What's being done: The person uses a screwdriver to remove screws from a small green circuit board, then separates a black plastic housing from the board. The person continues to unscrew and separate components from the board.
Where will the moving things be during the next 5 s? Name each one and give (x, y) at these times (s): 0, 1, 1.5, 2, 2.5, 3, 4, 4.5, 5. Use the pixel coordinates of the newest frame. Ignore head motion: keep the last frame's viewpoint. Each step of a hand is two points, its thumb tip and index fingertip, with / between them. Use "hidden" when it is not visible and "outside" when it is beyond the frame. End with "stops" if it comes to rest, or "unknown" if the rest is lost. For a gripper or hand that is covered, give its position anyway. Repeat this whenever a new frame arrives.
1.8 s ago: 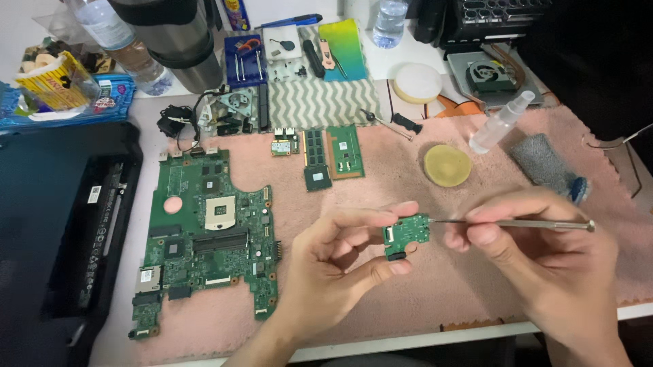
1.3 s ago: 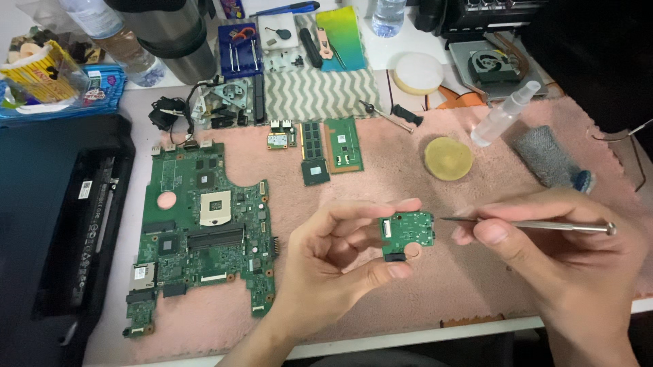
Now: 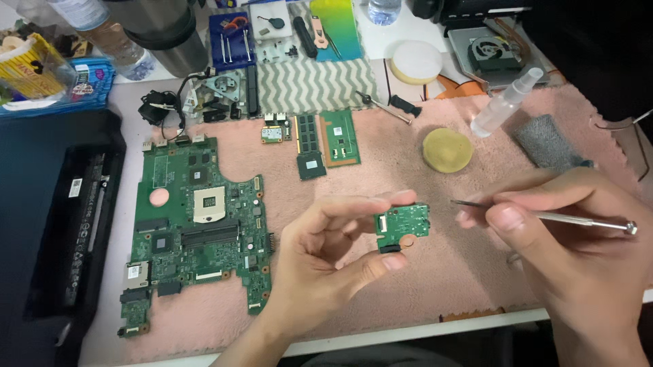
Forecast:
small green circuit board: (402, 225) (301, 205) (288, 193) (254, 155) (277, 178) (333, 226) (409, 275) (397, 251) (399, 253)
larger silver precision screwdriver: (546, 216) (449, 221) (418, 222) stops
thin silver precision screwdriver: (229, 49) (229, 49) (229, 49) hidden hidden hidden (502, 251) (491, 251) (497, 265)
left hand: (401, 263)/(388, 213) (302, 225)/(300, 186) (289, 208)/(297, 173) (224, 162)/(267, 160) (269, 186)/(281, 160) (340, 243)/(326, 182) (419, 312)/(397, 254) (403, 287)/(404, 220) (401, 292)/(405, 224)
right hand: (496, 204)/(501, 211) (372, 221)/(370, 217) (307, 134)/(306, 141) (227, 49)/(244, 54) (226, 42)/(233, 48) (404, 114)/(402, 107) (501, 255)/(527, 236) (483, 258)/(515, 249) (488, 267)/(498, 266)

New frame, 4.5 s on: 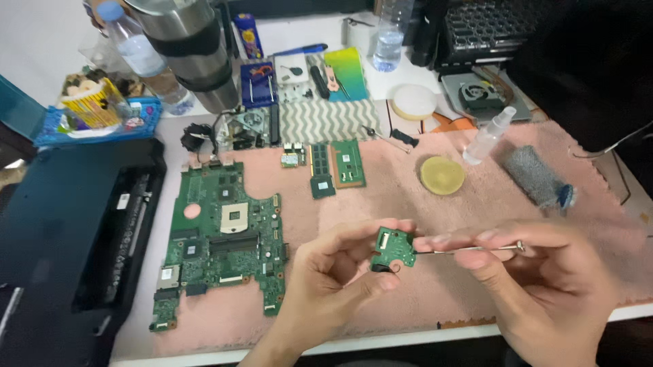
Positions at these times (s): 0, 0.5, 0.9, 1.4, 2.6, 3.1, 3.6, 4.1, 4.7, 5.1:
thin silver precision screwdriver: (469, 250) (470, 258) (463, 251) (449, 241) (443, 239) (443, 243) (450, 251) (497, 222) (457, 259) (445, 255)
left hand: (398, 278)/(399, 225) (396, 280)/(399, 228) (398, 276)/(397, 221) (398, 269)/(395, 217) (402, 272)/(396, 222) (404, 277)/(395, 222) (409, 278)/(398, 224) (387, 268)/(387, 224) (389, 274)/(389, 223) (393, 275)/(392, 219)
right hand: (463, 256)/(485, 246) (466, 261)/(473, 260) (461, 258)/(470, 253) (450, 243)/(468, 239) (440, 243)/(457, 235) (435, 245)/(437, 242) (435, 236)/(455, 260) (499, 226)/(501, 227) (481, 261)/(469, 249) (460, 256)/(450, 245)

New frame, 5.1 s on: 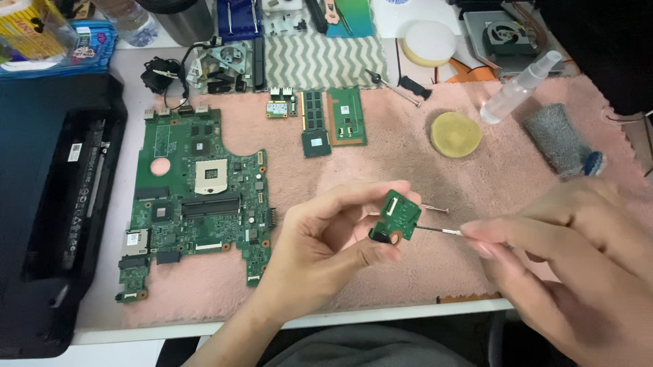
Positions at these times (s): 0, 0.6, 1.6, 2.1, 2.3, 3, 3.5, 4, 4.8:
thin silver precision screwdriver: (467, 234) (454, 229) (452, 232) (436, 225) (435, 226) (447, 229) (441, 222) hidden hidden
left hand: (400, 254)/(403, 187) (399, 253)/(396, 190) (401, 246)/(408, 193) (402, 251)/(404, 191) (404, 253)/(406, 191) (410, 252)/(413, 197) (403, 247)/(402, 195) (391, 239)/(384, 194) (409, 264)/(413, 203)
right hand: (481, 234)/(472, 222) (467, 234)/(455, 216) (470, 227)/(487, 258) (447, 229)/(449, 222) (444, 228)/(445, 221) (452, 229)/(457, 242) (459, 226)/(443, 216) (499, 222)/(474, 219) (519, 229)/(500, 210)

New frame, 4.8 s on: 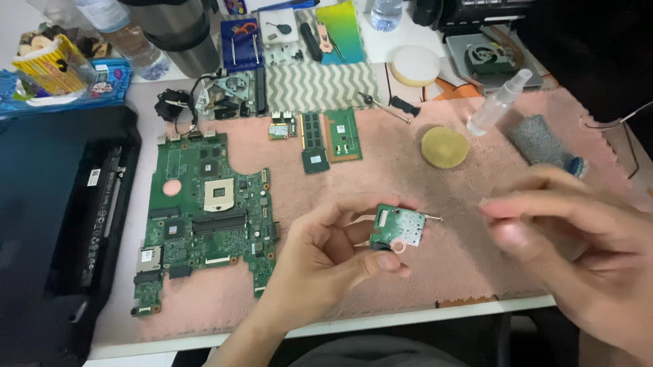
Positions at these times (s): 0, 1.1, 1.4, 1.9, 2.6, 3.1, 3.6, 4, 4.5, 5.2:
thin silver precision screwdriver: hidden (459, 227) (455, 213) (460, 215) (454, 214) (439, 231) (428, 230) (453, 228) (453, 229) (484, 229)
left hand: (401, 263)/(402, 208) (400, 257)/(396, 204) (401, 253)/(398, 202) (408, 258)/(404, 205) (405, 258)/(398, 208) (407, 253)/(404, 209) (407, 257)/(400, 209) (406, 250)/(400, 205) (405, 256)/(403, 211) (404, 263)/(402, 209)
right hand: (500, 229)/(482, 212) (444, 233)/(467, 213) (460, 216)/(468, 188) (439, 223)/(482, 199) (459, 215)/(459, 177) (445, 225)/(494, 246) (433, 233)/(460, 239) (447, 238)/(453, 228) (469, 227)/(448, 218) (495, 231)/(479, 228)

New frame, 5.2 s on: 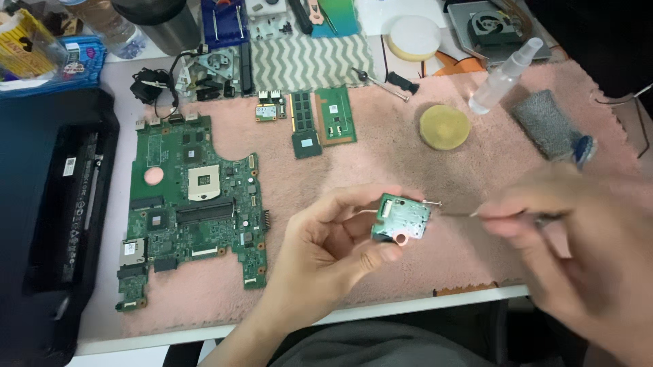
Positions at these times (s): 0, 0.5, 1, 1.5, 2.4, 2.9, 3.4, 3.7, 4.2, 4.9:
small green circuit board: (400, 219) (400, 220) (398, 220) (388, 212) (386, 207) (387, 206) (388, 203) (380, 197) stops
thin silver precision screwdriver: (488, 215) (443, 233) (422, 229) (444, 221) (441, 217) (407, 212) (406, 211) (434, 204) stops
left hand: (401, 254)/(399, 196) (406, 264)/(395, 197) (403, 246)/(396, 199) (392, 239)/(381, 192) (392, 232)/(386, 189) (392, 232)/(388, 185) (394, 229)/(392, 188) (387, 225)/(378, 179) (385, 223)/(377, 179) (387, 226)/(382, 183)
right hand: (500, 217)/(482, 214) (463, 239)/(449, 234) (438, 238)/(442, 239) (445, 238)/(451, 220) (442, 233)/(448, 219) (422, 222)/(429, 214) (411, 211)/(469, 230) (421, 214)/(427, 205) (424, 214)/(429, 209) (426, 217)/(433, 211)

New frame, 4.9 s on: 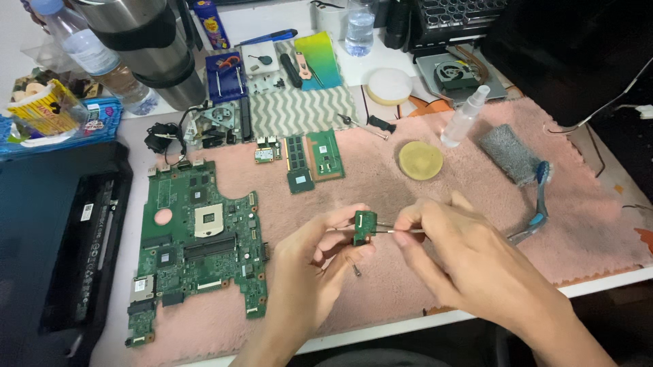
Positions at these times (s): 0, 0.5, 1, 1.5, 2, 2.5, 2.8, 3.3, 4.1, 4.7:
small green circuit board: (364, 226) (368, 230) (367, 230) (366, 230) (353, 219) (349, 219) (350, 218) (373, 247) (382, 255) (376, 242)
thin silver precision screwdriver: (411, 231) (383, 235) (382, 236) (382, 235) (459, 197) (486, 179) (497, 191) (462, 249) (459, 256) (435, 244)
left hand: (371, 251)/(363, 213) (373, 253)/(366, 216) (372, 254)/(365, 215) (371, 253)/(364, 216) (361, 241)/(344, 214) (363, 242)/(339, 221) (361, 242)/(339, 219) (382, 277)/(364, 236) (388, 284)/(380, 236) (384, 268)/(372, 223)
right hand: (403, 240)/(409, 235) (393, 239)/(394, 228) (389, 237)/(439, 254) (391, 233)/(417, 245) (439, 208)/(444, 197) (483, 180)/(503, 147) (484, 186)/(464, 186) (455, 251)/(462, 236) (452, 259)/(454, 246) (434, 237)/(429, 238)

